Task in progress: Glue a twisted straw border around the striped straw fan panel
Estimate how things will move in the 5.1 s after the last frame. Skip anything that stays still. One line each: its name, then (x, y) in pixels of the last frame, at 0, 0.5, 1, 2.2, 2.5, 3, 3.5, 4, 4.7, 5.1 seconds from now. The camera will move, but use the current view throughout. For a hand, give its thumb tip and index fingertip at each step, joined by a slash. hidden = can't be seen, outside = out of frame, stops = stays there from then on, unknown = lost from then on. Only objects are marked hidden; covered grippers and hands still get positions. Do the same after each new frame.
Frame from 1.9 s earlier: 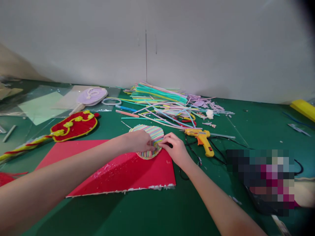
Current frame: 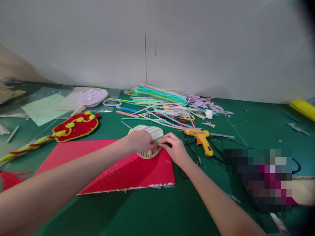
yellow hot glue gun: (201, 138) (201, 138) (201, 138) (201, 138) (201, 138) (201, 138) (200, 137) (209, 130) (178, 159) (176, 161)
twisted straw border strip: (158, 141) (158, 144) (159, 146) (151, 162) (149, 161) (151, 158) (157, 160) (155, 162) stops
left hand: (159, 145)/(146, 148) (126, 135)/(122, 138) (136, 134)/(134, 133) (141, 139)/(141, 134) (135, 133)/(137, 128) (149, 158)/(151, 157) (148, 160)/(151, 156) (145, 160)/(146, 156) stops
right hand: (160, 143)/(159, 145) (159, 143)/(159, 145) (159, 144)/(158, 145) (152, 161)/(154, 162) (151, 160)/(153, 162) (153, 159)/(153, 160) (201, 134)/(207, 135) (208, 134)/(212, 136) (175, 170)/(184, 165) (176, 174)/(182, 169)

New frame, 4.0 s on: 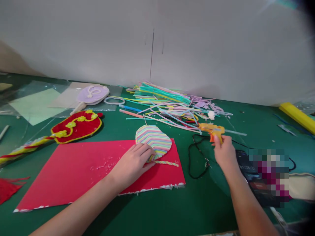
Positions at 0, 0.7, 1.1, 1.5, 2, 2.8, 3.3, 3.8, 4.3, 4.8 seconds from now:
yellow hot glue gun: (214, 131) (188, 159) (186, 162) (185, 162) (185, 162) (190, 162) (192, 162) (212, 155) (209, 145) (212, 146)
right hand: (214, 135)/(216, 137) (185, 170)/(193, 165) (186, 174)/(191, 169) (187, 174)/(190, 169) (189, 176)/(191, 171) (191, 175)/(194, 172) (192, 174)/(196, 172) (203, 164)/(216, 164) (198, 150)/(203, 146) (172, 157)/(169, 155)

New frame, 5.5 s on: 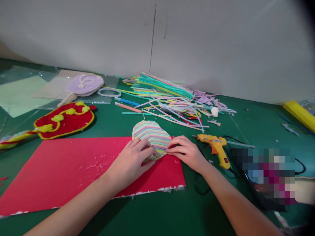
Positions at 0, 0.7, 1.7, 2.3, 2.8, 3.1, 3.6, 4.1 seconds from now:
left hand: (154, 158)/(156, 156) (154, 160)/(158, 154) (126, 126)/(128, 126) (156, 157)/(164, 154) (156, 157)/(165, 154) (155, 157)/(164, 153) (157, 158)/(164, 151) (161, 166)/(166, 148)
right hand: (170, 153)/(166, 153) (169, 153)/(166, 154) (168, 153)/(166, 154) (168, 153)/(167, 149) (167, 152)/(167, 149) (167, 153)/(167, 148) (167, 153)/(166, 149) (167, 153)/(167, 145)

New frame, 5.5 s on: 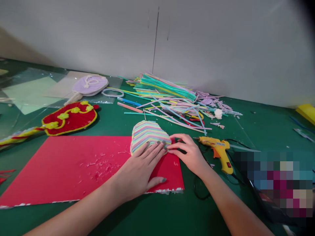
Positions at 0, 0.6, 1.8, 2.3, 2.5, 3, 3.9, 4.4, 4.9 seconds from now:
striped straw fan panel: (150, 138) (150, 142) (149, 141) (148, 142) (149, 142) (151, 142) (149, 145) stops
twisted straw border strip: (167, 150) (164, 155) (165, 155) (164, 159) (164, 159) (166, 161) (163, 163) stops
left hand: (166, 181)/(167, 151) (128, 128)/(131, 127) (127, 126)/(131, 126) (134, 133)/(133, 118) (136, 133)/(135, 118) (132, 124)/(137, 119) (145, 132)/(145, 132) (121, 113)/(121, 116) (98, 106)/(92, 114)
right hand: (171, 149)/(166, 149) (170, 150)/(167, 149) (169, 150)/(167, 149) (169, 156)/(168, 146) (169, 158)/(169, 148) (169, 159)/(171, 150) (166, 161)/(163, 148) stops

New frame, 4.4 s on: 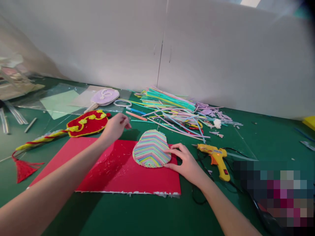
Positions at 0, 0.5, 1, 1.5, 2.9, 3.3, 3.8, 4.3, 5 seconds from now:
left hand: (130, 120)/(129, 123) (112, 114)/(106, 120) (118, 117)/(122, 116) (146, 151)/(154, 144) (148, 160)/(151, 160) (148, 160)/(151, 161) (149, 161)/(152, 160) (150, 160)/(151, 161) (150, 168)/(151, 146)

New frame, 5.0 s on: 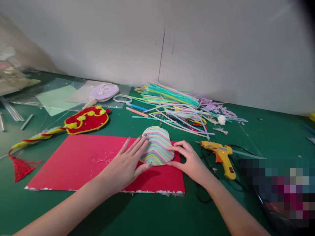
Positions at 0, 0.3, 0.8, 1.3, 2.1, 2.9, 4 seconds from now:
yellow hot glue gun: (222, 153) (222, 153) (222, 153) (222, 153) (222, 153) (222, 153) (213, 155)
left hand: (152, 167)/(153, 143) (136, 142)/(135, 126) (135, 132)/(141, 130) (125, 128)/(130, 125) (160, 163)/(164, 161) (157, 164)/(163, 159) (156, 170)/(165, 159)
right hand: (169, 162)/(167, 150) (169, 162)/(167, 149) (169, 162)/(167, 150) (169, 162)/(167, 150) (170, 162)/(168, 152) (198, 140)/(194, 140) (204, 164)/(216, 159)

